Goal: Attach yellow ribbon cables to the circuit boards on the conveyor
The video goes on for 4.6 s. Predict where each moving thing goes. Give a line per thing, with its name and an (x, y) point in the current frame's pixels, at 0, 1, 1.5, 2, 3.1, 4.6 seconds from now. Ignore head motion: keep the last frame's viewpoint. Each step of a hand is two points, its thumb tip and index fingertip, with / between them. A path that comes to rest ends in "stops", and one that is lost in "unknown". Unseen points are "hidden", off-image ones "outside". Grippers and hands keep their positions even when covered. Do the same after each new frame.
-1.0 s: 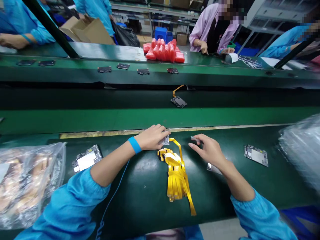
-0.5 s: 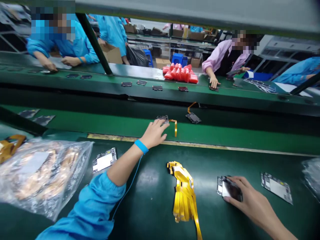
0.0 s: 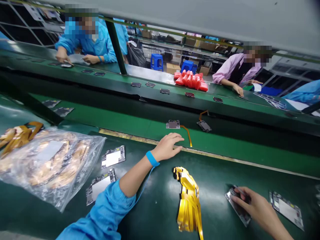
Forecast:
dark circuit board: (239, 204) (206, 153) (188, 163) (179, 148) (179, 155) (180, 157)
slim metal hand tool: (241, 192) (215, 169) (201, 156) (196, 164) (197, 158) (196, 159)
left hand: (180, 147)/(184, 140) (184, 153)/(189, 148) (189, 155)/(193, 149) (174, 145)/(175, 136) (177, 159)/(183, 153) (179, 161)/(183, 160)
right hand: (233, 194)/(236, 191) (215, 153)/(216, 157) (194, 157)/(196, 162) (190, 166)/(191, 169) (192, 159)/(192, 161) (190, 158)/(188, 158)

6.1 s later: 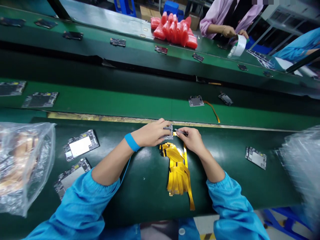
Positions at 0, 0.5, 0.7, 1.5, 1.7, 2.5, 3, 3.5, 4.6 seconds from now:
dark circuit board: (166, 132) (169, 132) (169, 132) (171, 132) (172, 131) (202, 100) stops
yellow ribbon cable: (185, 149) (185, 148) (186, 148) (187, 148) (188, 144) (216, 110) stops
slim metal hand tool: (182, 133) (180, 132) (180, 132) (179, 134) (180, 130) (181, 154) (182, 158) hidden (184, 142)
left hand: (166, 137)/(171, 136) (164, 137)/(175, 135) (164, 137)/(174, 135) (163, 136)/(172, 132) (159, 136)/(167, 130) (146, 118)/(148, 110) (148, 121)/(149, 113) (148, 119)/(148, 112) (146, 120)/(147, 112)
right hand: (177, 133)/(175, 133) (176, 133)/(174, 133) (175, 132)/(173, 132) (176, 133)/(174, 134) (181, 130)/(178, 131) (180, 157)/(180, 158) (184, 164)/(183, 163) unknown

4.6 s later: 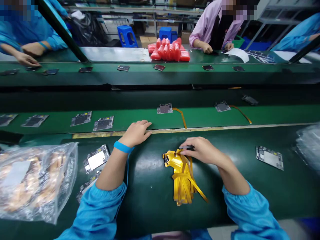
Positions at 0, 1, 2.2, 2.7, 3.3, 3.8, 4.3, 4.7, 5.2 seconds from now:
dark circuit board: (103, 123) (121, 119) (167, 137) (177, 138) stops
yellow ribbon cable: (190, 162) (201, 163) (202, 150) (198, 148) (195, 148) stops
slim metal hand tool: (187, 148) (186, 143) (191, 133) (192, 134) (191, 135) (190, 136) (188, 135) stops
left hand: (150, 131)/(151, 124) (126, 127)/(131, 118) (162, 140)/(171, 128) (172, 142)/(178, 140) (172, 142)/(177, 140) (174, 144)/(175, 142) (175, 144)/(181, 142) stops
right hand: (182, 152)/(180, 152) (181, 146)/(185, 149) (184, 134)/(187, 139) (185, 136)/(185, 138) (184, 137)/(185, 139) (184, 138)/(184, 139) (184, 137)/(183, 140) (184, 137)/(184, 141) (184, 134)/(184, 137)

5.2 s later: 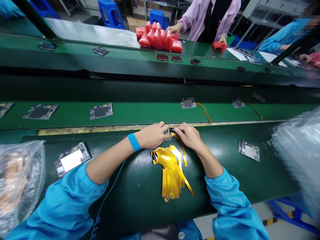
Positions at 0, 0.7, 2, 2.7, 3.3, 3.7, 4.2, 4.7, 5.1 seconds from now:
dark circuit board: (165, 133) (166, 133) (156, 106) stops
yellow ribbon cable: (182, 145) (185, 142) (172, 111) stops
dark circuit board: (101, 111) (101, 111) (118, 109) (122, 111) (126, 111) (131, 111) (135, 110) (139, 111) (143, 111)
yellow ribbon cable: hidden hidden hidden hidden (150, 170) (160, 143) (157, 121) (158, 120) (162, 120)
slim metal hand tool: (177, 130) (179, 128) (175, 162) (177, 159) (178, 155) (174, 131) (157, 110) hidden hidden
left hand: (164, 139)/(170, 138) (160, 140)/(165, 134) (125, 109)/(126, 105) (132, 113)/(134, 107) (141, 113)/(140, 113) (140, 112)/(141, 112) (140, 119)/(145, 116) (144, 121)/(149, 116) (147, 122)/(152, 116)
right hand: (174, 130)/(173, 133) (177, 128)/(175, 130) (173, 166)/(174, 168) (171, 165)/(173, 167) (168, 163)/(174, 164) (163, 136)/(170, 139) (153, 112)/(155, 115) (154, 111)/(156, 115) (157, 111)/(159, 115)

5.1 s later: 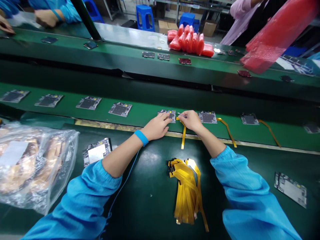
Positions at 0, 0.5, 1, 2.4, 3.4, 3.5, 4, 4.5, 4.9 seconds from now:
dark circuit board: (168, 117) (175, 117) (180, 118) (184, 123) (181, 125) stops
yellow ribbon cable: (185, 129) (189, 130) (193, 131) (204, 137) stops
dark circuit board: (120, 109) (120, 109) (120, 109) (120, 109) (144, 114) (144, 115) (146, 115) (150, 116) (152, 117)
yellow ribbon cable: hidden hidden hidden hidden (179, 222) (170, 222) (163, 155) (168, 128) (170, 129)
slim metal hand tool: hidden hidden hidden (199, 165) (193, 188) (193, 186) (183, 132) (174, 115) hidden
left hand: (167, 126)/(172, 121) (170, 127)/(177, 122) (179, 129)/(184, 121) (187, 129)/(193, 121) (154, 116)/(154, 114) (155, 116)/(154, 114) (156, 116)/(157, 115) (158, 119)/(162, 115) (161, 119)/(165, 115)
right hand: (179, 117)/(179, 121) (181, 117)/(181, 120) (185, 118)/(185, 120) (192, 166)/(192, 169) (187, 188)/(190, 191) (186, 189)/(189, 192) (172, 135)/(178, 139) (169, 116)/(170, 118) (172, 117)/(172, 119)

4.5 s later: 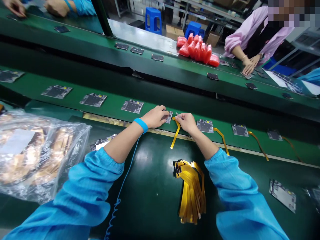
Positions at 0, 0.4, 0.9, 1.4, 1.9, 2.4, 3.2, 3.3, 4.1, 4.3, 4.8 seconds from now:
dark circuit board: (166, 117) (168, 117) (175, 119) (179, 119) (186, 121) (186, 118) (197, 121) stops
yellow ribbon cable: (178, 129) (180, 131) (184, 132) (189, 133) (193, 136) (209, 128) stops
dark circuit board: (133, 106) (133, 106) (133, 106) (133, 106) (133, 106) (133, 106) (164, 115) (165, 115) (171, 115) (172, 116) (179, 117)
yellow ribbon cable: hidden hidden hidden hidden hidden hidden hidden hidden (209, 170) (206, 170) (195, 142)
slim metal hand tool: (180, 117) hidden hidden hidden hidden (205, 144) (196, 163) (198, 163) (211, 156) (208, 158) (195, 127)
left hand: (164, 120)/(168, 116) (168, 120)/(171, 117) (168, 124)/(175, 120) (177, 130)/(182, 123) (178, 130)/(185, 123) (180, 120)/(179, 118) (161, 110)/(161, 108) (162, 112)/(161, 111) (166, 116)/(167, 117) (167, 117)/(168, 119) (168, 119)/(171, 120)
right hand: (175, 118)/(175, 120) (178, 119)/(177, 121) (180, 120)/(180, 123) (184, 119)/(184, 122) (187, 122)/(186, 123) (199, 145)/(197, 145) (195, 165)/(195, 166) (195, 164)/(196, 167) (201, 157)/(200, 157) (201, 160)/(203, 162) (188, 126)/(191, 131)

